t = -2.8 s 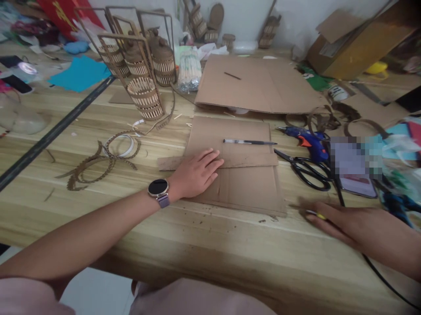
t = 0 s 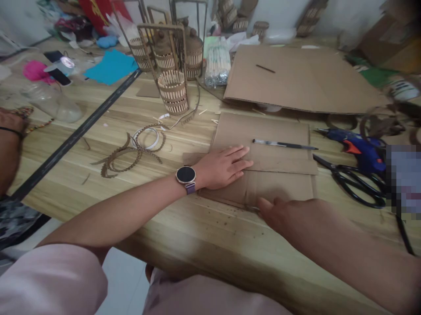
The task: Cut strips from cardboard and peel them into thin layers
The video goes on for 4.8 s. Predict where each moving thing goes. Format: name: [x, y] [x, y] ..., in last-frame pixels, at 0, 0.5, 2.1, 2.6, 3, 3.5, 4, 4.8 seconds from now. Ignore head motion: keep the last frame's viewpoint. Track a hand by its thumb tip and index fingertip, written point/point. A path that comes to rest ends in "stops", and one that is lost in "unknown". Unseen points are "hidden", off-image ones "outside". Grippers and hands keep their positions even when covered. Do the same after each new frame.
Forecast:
yellow and black utility knife: [257, 209] hidden [211, 198] [213, 197] [220, 200] [227, 201] [269, 211] [211, 198]
left hand: [241, 173]/[250, 162] [248, 174]/[252, 164] [245, 178]/[255, 163] stops

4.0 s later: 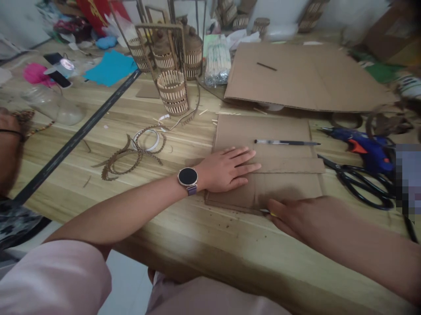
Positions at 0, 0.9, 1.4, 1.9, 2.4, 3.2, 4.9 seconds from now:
yellow and black utility knife: [272, 214] [209, 204] [246, 211] [363, 204] outside stops
cardboard sheet with barcode: [266, 164] [266, 167] [266, 166] [265, 166] [267, 169] [266, 171] [259, 184]
left hand: [246, 181]/[258, 165] [246, 179]/[258, 165] [244, 179]/[258, 164] [244, 176]/[255, 164] [206, 184]/[206, 180] [213, 192]/[214, 182] [195, 214]/[202, 197]
right hand: [274, 212]/[275, 217] [241, 198]/[232, 203] [274, 209]/[260, 211] [334, 204]/[348, 210] [345, 219]/[342, 215] [339, 226]/[333, 215] [364, 255]/[343, 222]

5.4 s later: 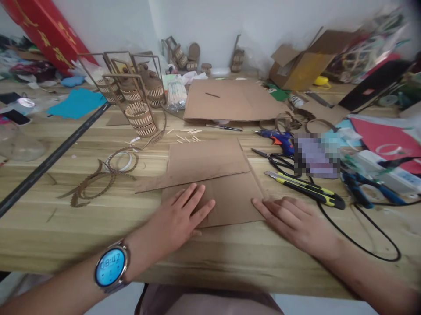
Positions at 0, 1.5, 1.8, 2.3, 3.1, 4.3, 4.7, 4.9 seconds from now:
yellow and black utility knife: [307, 188] [276, 198] [275, 199] [314, 218] [298, 219] [292, 219] [293, 224] [290, 227]
cardboard sheet with barcode: [210, 179] [203, 184] [204, 182] [205, 181] [208, 174] [204, 176] stops
left hand: [200, 221]/[214, 202] [203, 240]/[218, 211] [205, 238]/[219, 209] [214, 235]/[217, 210] [214, 218]/[228, 205] [236, 208]/[249, 197] stops
right hand: [274, 210]/[250, 202] [277, 204]/[270, 214] [276, 199]/[275, 218] [311, 234]/[310, 214] [307, 231]/[287, 210] [294, 228]/[278, 208] [296, 235]/[281, 210] [294, 240]/[281, 214]

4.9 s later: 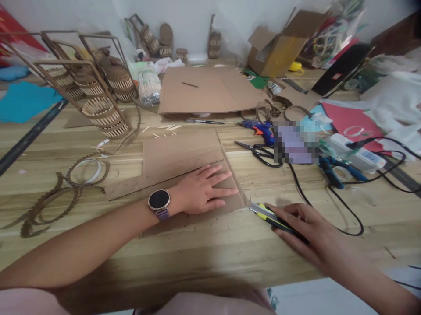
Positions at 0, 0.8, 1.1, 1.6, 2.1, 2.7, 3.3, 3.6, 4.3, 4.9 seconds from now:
yellow and black utility knife: [275, 220] [275, 227] [276, 228] [274, 229] [274, 233] [273, 237] [270, 236] [267, 238] [263, 235] [264, 234]
right hand: [279, 230]/[266, 205] [278, 236]/[268, 213] [276, 237]/[266, 213] [275, 240]/[266, 214] [273, 242]/[265, 216] [272, 247]/[264, 219] [273, 249]/[263, 221] [270, 253]/[264, 224] [263, 248]/[259, 220] [267, 248]/[260, 219]

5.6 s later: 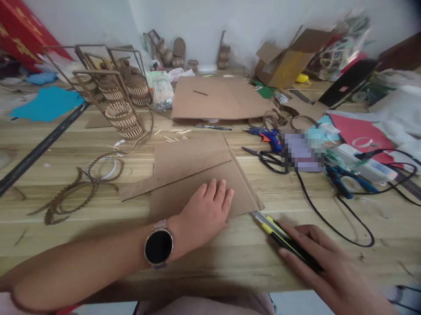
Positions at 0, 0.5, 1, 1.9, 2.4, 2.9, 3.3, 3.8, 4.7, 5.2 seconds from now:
yellow and black utility knife: [284, 239] [313, 226] [288, 217] [277, 218] [275, 217] [273, 213] [271, 209] [268, 205] [270, 213] [270, 213]
cardboard sheet with barcode: [200, 178] [205, 166] [185, 112] [207, 169] [208, 171] [204, 168] [203, 167] [200, 167] stops
left hand: [227, 221]/[230, 190] [203, 194]/[218, 174] [136, 88]/[148, 114] [204, 216]/[209, 210] [204, 215]/[210, 210] [222, 203]/[212, 208] [214, 198]/[233, 203] [216, 199]/[234, 196] [211, 198]/[233, 195] [222, 199]/[229, 190]
right hand: [284, 251]/[272, 223] [308, 240]/[303, 212] [281, 226]/[275, 206] [278, 230]/[268, 202] [280, 226]/[267, 202] [281, 222]/[267, 200] [278, 217]/[265, 195] [275, 214]/[262, 196] [278, 224]/[264, 203] [277, 224]/[265, 204]

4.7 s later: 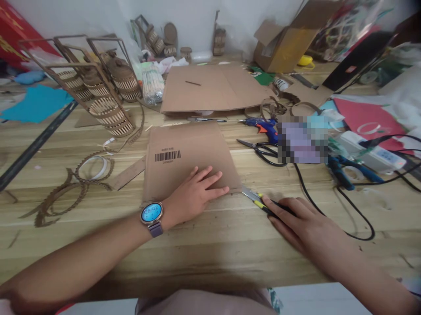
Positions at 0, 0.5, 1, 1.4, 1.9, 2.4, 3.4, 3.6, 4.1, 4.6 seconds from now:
yellow and black utility knife: [264, 207] [264, 207] [259, 200] [260, 207] [263, 211] [259, 200] [235, 207] [230, 206] [220, 213] [219, 209]
left hand: [204, 193]/[227, 190] [214, 195]/[222, 185] [204, 192]/[221, 185] [205, 192]/[222, 185] [208, 191]/[217, 187] [186, 191]/[205, 192] [192, 191]/[208, 192] [194, 189]/[207, 179] [191, 188]/[208, 182] [189, 200]/[213, 188]
right hand: [271, 218]/[258, 197] [270, 218]/[259, 198] [267, 212]/[256, 194] [266, 220]/[257, 199] [269, 223]/[259, 202] [262, 211]/[255, 192] [242, 218]/[237, 199] [234, 220]/[228, 201] [226, 225]/[221, 204] [224, 220]/[218, 202]

